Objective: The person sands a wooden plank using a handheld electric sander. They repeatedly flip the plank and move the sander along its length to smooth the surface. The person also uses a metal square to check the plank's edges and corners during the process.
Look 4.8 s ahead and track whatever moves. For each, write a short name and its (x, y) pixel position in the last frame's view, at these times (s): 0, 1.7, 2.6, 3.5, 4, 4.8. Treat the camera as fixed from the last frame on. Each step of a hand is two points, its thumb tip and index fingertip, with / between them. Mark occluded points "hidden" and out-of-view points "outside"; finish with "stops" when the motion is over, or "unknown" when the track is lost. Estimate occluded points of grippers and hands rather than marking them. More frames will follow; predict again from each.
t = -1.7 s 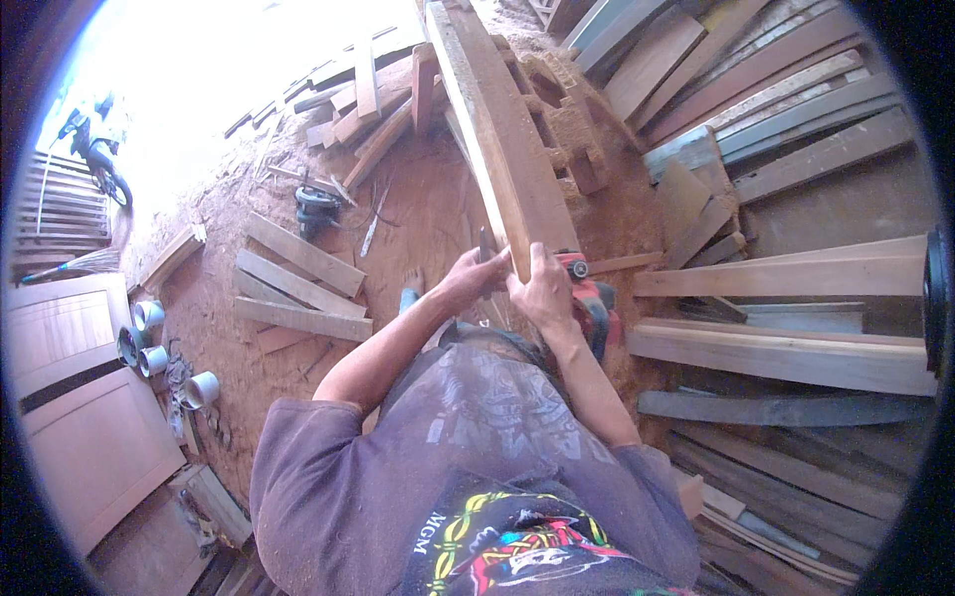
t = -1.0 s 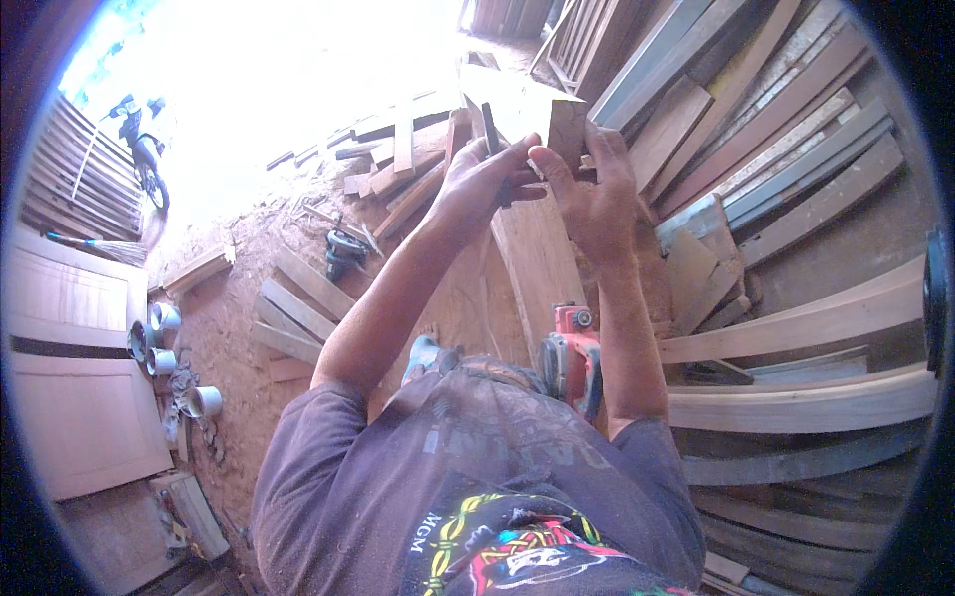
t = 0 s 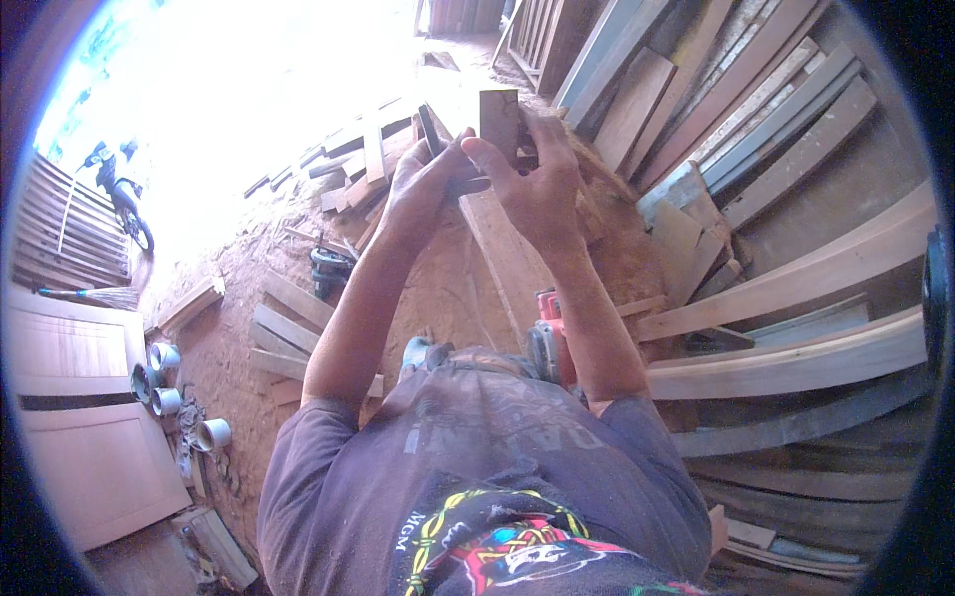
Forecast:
long light wooden plank: (477, 101) (475, 190) (483, 214) (483, 214) (469, 185) (468, 177)
red handheld electric sander: (551, 340) (551, 340) (573, 332) (486, 200) (527, 283) (525, 280)
metal try square: (430, 130) (480, 251) (515, 257) (421, 284) (472, 285) (472, 286)
left hand: (461, 130)/(464, 145) (463, 290)/(461, 277) (485, 277)/(484, 271) (432, 294)/(432, 293) (495, 285)/(495, 293) (497, 289)/(494, 295)
right hand: (471, 143)/(506, 112) (512, 322)/(526, 295) (598, 343)/(577, 361) (501, 171)/(492, 199) (569, 315)/(565, 345) (561, 320)/(561, 348)

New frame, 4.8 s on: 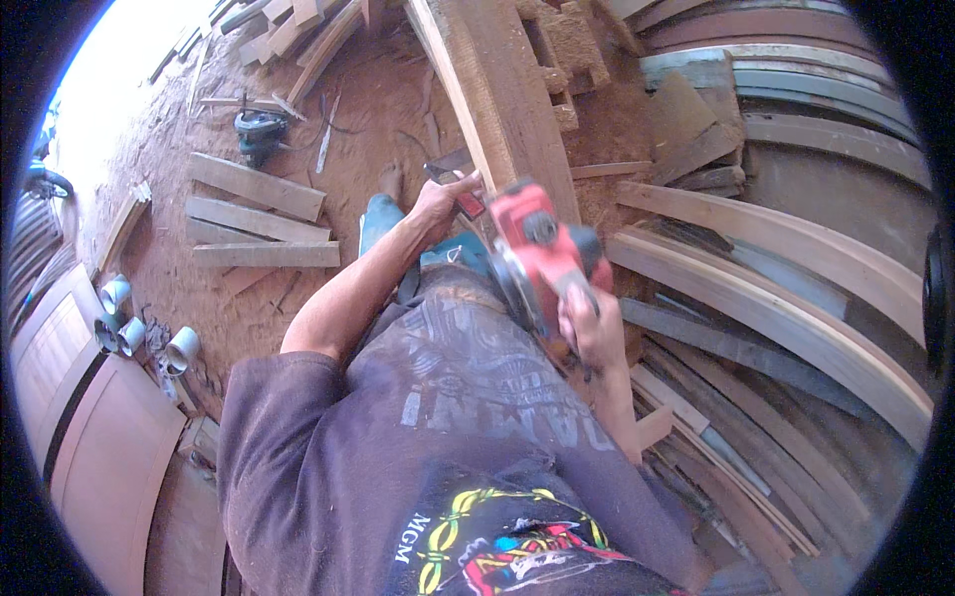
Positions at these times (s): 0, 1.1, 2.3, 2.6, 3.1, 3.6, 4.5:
long light wooden plank: (472, 97) (466, 104) (455, 75) (460, 71) outside outside outside
red handheld electric sander: (543, 261) (545, 286) (535, 246) (535, 238) outside outside hidden
metal try square: (445, 168) (448, 168) (444, 167) (439, 166) (441, 126) (444, 87) (447, 93)
left hand: (478, 175)/(473, 180) (481, 176)/(475, 180) (479, 175)/(478, 180) (472, 179)/(471, 182) (459, 134)/(464, 126) (485, 117)/(458, 103) (481, 125)/(457, 104)
right hand: (570, 276)/(561, 301) (572, 309)/(565, 334) (569, 266)/(557, 294) (561, 264)/(553, 294) (494, 17)/(493, 59) outside outside

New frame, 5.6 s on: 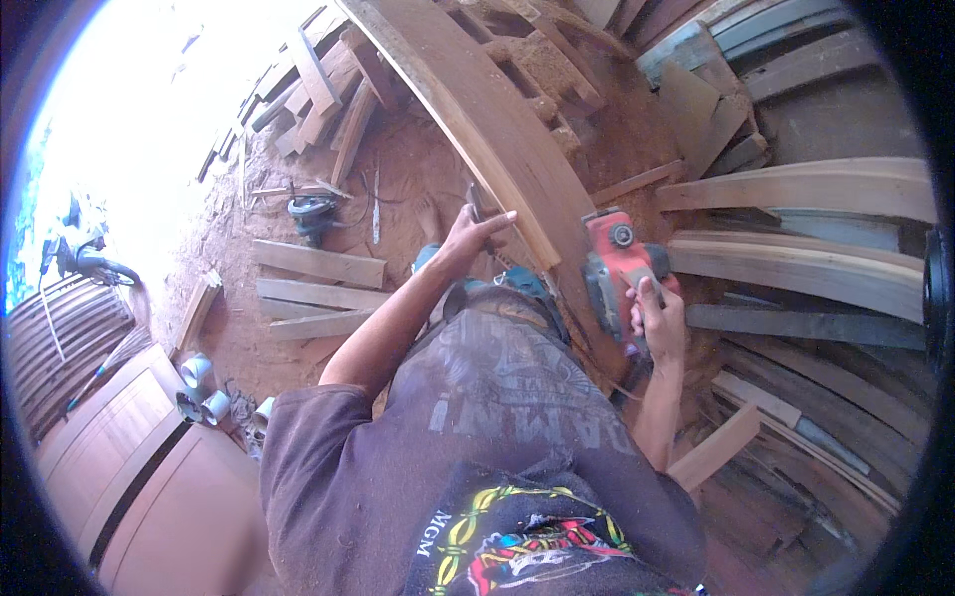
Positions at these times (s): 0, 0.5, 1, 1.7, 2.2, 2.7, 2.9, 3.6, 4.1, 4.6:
long light wooden plank: (455, 127) (465, 132) (478, 121) (445, 126) (430, 59) (418, 60) (409, 63) (398, 77) (426, 66) (439, 60)
red handheld electric sander: (624, 276) (617, 311) (608, 358) stops
metal try square: (475, 201) (494, 223) (486, 227) (476, 234) (383, 124) (364, 129) (361, 131) (336, 156) (356, 136) (362, 129)
left hand: (514, 216)/(500, 209) (543, 240)/(516, 226) (534, 239)/(515, 234) (514, 245)/(516, 244) (456, 134)/(472, 121) (444, 140)/(457, 110) (435, 142)/(448, 109) (400, 158)/(412, 138) (423, 140)/(416, 136) (426, 134)/(424, 126)
right hand: (645, 276)/(630, 297) (633, 292)/(622, 310) (595, 258)/(614, 240) (531, 276)/(559, 238) (479, 154)/(528, 71) (447, 158)/(500, 47) (437, 162)/(489, 49) (407, 177)/(469, 72) (438, 150)/(499, 73) (437, 161)/(496, 72)

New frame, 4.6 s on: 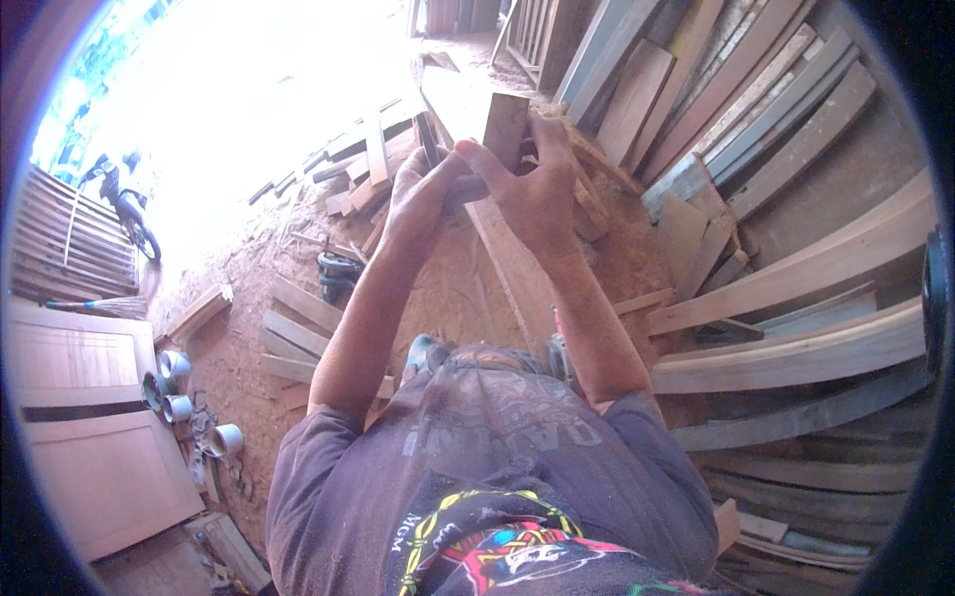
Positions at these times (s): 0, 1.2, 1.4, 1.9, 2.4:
long light wooden plank: (477, 107) (473, 147) (475, 152) (480, 142) (474, 193)
metal try square: (427, 139) (482, 121) (498, 129) (524, 159) (448, 230)
left hand: (461, 148)/(460, 154) (438, 172)/(440, 160) (463, 180)/(458, 171) (481, 211)/(480, 198) (433, 280)/(430, 271)
right hand: (464, 146)/(503, 117) (473, 201)/(502, 151) (471, 213)/(499, 165) (499, 236)/(526, 201) (522, 324)/(538, 303)

